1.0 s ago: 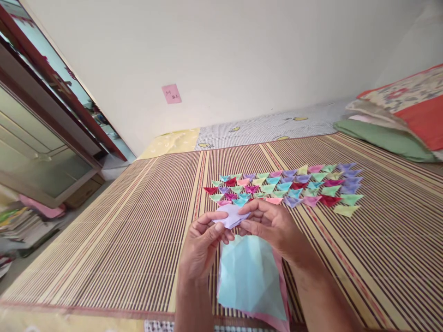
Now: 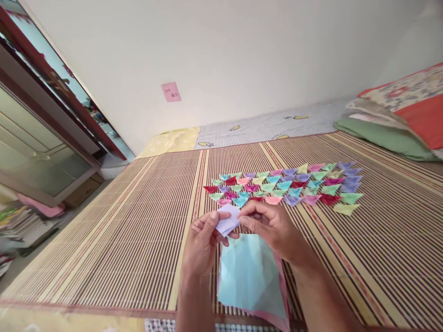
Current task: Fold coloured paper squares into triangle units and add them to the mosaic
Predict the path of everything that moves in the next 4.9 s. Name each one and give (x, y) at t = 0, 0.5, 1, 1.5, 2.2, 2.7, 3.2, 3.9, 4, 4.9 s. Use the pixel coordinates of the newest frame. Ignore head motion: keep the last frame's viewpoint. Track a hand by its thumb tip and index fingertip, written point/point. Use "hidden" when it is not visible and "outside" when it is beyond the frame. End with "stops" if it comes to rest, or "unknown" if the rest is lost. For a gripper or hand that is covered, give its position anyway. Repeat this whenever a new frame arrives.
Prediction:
lavender folded paper: (228, 219) (228, 219) (230, 221) (229, 219) (233, 218) (234, 222) (234, 226) (239, 232) stops
left hand: (224, 212)/(231, 216) (218, 209)/(225, 208) (219, 214)/(223, 211) (224, 225)/(225, 213) (223, 224)/(226, 216) (229, 225)/(230, 214) (232, 215)/(231, 225) (239, 220)/(237, 231) stops

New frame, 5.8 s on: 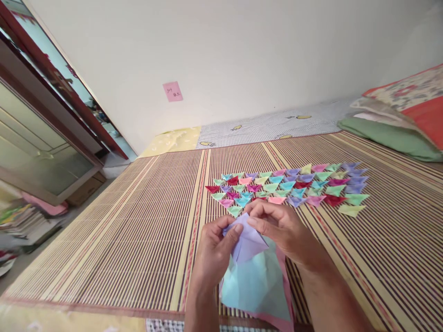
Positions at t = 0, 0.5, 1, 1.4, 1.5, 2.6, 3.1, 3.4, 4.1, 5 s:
lavender folded paper: (247, 239) (247, 237) (246, 236) (246, 236) (246, 236) (234, 229) (234, 231) (239, 237) (245, 228) (238, 229)
left hand: (245, 222)/(241, 238) (252, 225)/(242, 235) (248, 221)/(237, 226) (248, 221)/(232, 209) (249, 221)/(232, 208) (234, 216)/(230, 224) (234, 218)/(228, 224) (245, 224)/(237, 235) (240, 217)/(240, 225) (237, 220)/(234, 225)
right hand: (247, 218)/(254, 229) (246, 216)/(252, 226) (247, 215)/(255, 227) (248, 216)/(255, 226) (248, 215)/(255, 223) (234, 227)/(243, 229) (240, 219)/(249, 235) (236, 222)/(237, 226) (252, 205)/(252, 213) (236, 226)/(249, 233)

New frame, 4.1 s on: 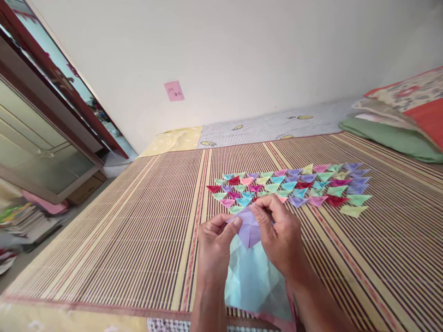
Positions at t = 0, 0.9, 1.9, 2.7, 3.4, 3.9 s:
lavender folded paper: (248, 228) (241, 229) (230, 207) (244, 221) (241, 217) (239, 217)
left hand: (242, 217)/(242, 225) (239, 219)/(236, 225) (227, 209)/(221, 207) (243, 218)/(235, 211) (246, 220)/(238, 221) (242, 218)/(239, 219)
right hand: (255, 205)/(255, 213) (238, 225)/(252, 233) (229, 225)/(230, 218) (245, 221)/(252, 230) (249, 210)/(256, 225) (250, 209)/(253, 215)

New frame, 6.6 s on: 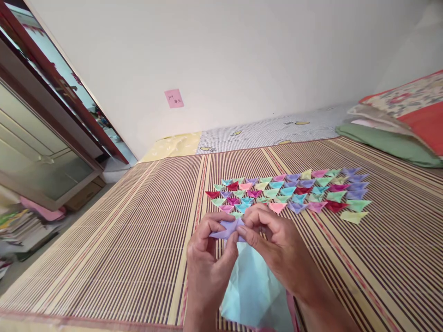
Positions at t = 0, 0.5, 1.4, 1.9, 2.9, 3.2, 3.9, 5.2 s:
left hand: (237, 231)/(230, 239) (229, 224)/(223, 225) (234, 226)/(229, 233) (233, 225)/(224, 222) (243, 232)/(240, 235) (248, 235)/(239, 244) (242, 231)/(236, 241) (237, 228)/(233, 238)
right hand: (238, 224)/(247, 239) (238, 220)/(247, 237) (241, 221)/(250, 236) (239, 220)/(246, 221) (242, 222)/(249, 233) (241, 225)/(246, 235) (242, 226)/(244, 231) (239, 226)/(239, 225)

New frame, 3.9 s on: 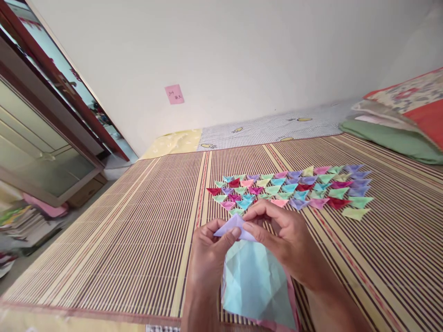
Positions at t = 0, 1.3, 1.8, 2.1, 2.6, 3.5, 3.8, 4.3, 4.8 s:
lavender folded paper: (235, 227) (232, 228) (232, 222) (238, 229) (233, 227) (232, 228) (236, 235) (240, 229) (246, 226)
left hand: (244, 227)/(237, 236) (239, 223)/(235, 233) (232, 219)/(230, 228) (239, 225)/(236, 234) (233, 222)/(230, 231) (230, 219)/(230, 236) (240, 226)/(235, 245) (248, 230)/(239, 245) (239, 225)/(248, 239)
right hand: (244, 222)/(246, 226) (241, 222)/(241, 221) (230, 229)/(244, 236) (234, 233)/(259, 245) (246, 220)/(248, 229) (241, 222)/(247, 245) (239, 221)/(238, 234) (245, 213)/(246, 227) (251, 210)/(253, 225)

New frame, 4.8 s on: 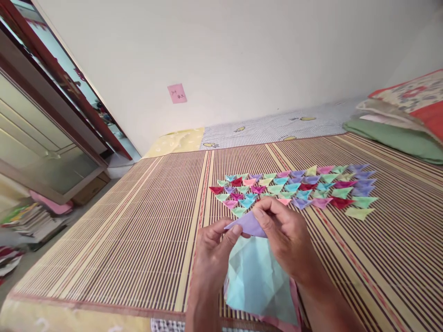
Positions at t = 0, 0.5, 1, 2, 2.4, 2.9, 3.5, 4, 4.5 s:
lavender folded paper: (249, 224) (246, 224) (241, 225) (251, 237) (240, 225) (248, 224) (253, 225) (248, 229) (236, 223)
left hand: (242, 223)/(251, 237) (254, 228)/(246, 230) (251, 225)/(246, 234) (247, 225)/(243, 232) (236, 219)/(233, 227) (241, 219)/(239, 229) (241, 216)/(244, 228) (247, 218)/(250, 220) (236, 216)/(232, 214)
right hand: (255, 208)/(256, 223) (255, 208)/(256, 224) (248, 212)/(249, 227) (251, 225)/(260, 238) (247, 223)/(252, 231) (243, 226)/(247, 229) (246, 220)/(238, 224) (252, 218)/(230, 218) (252, 210)/(239, 210)

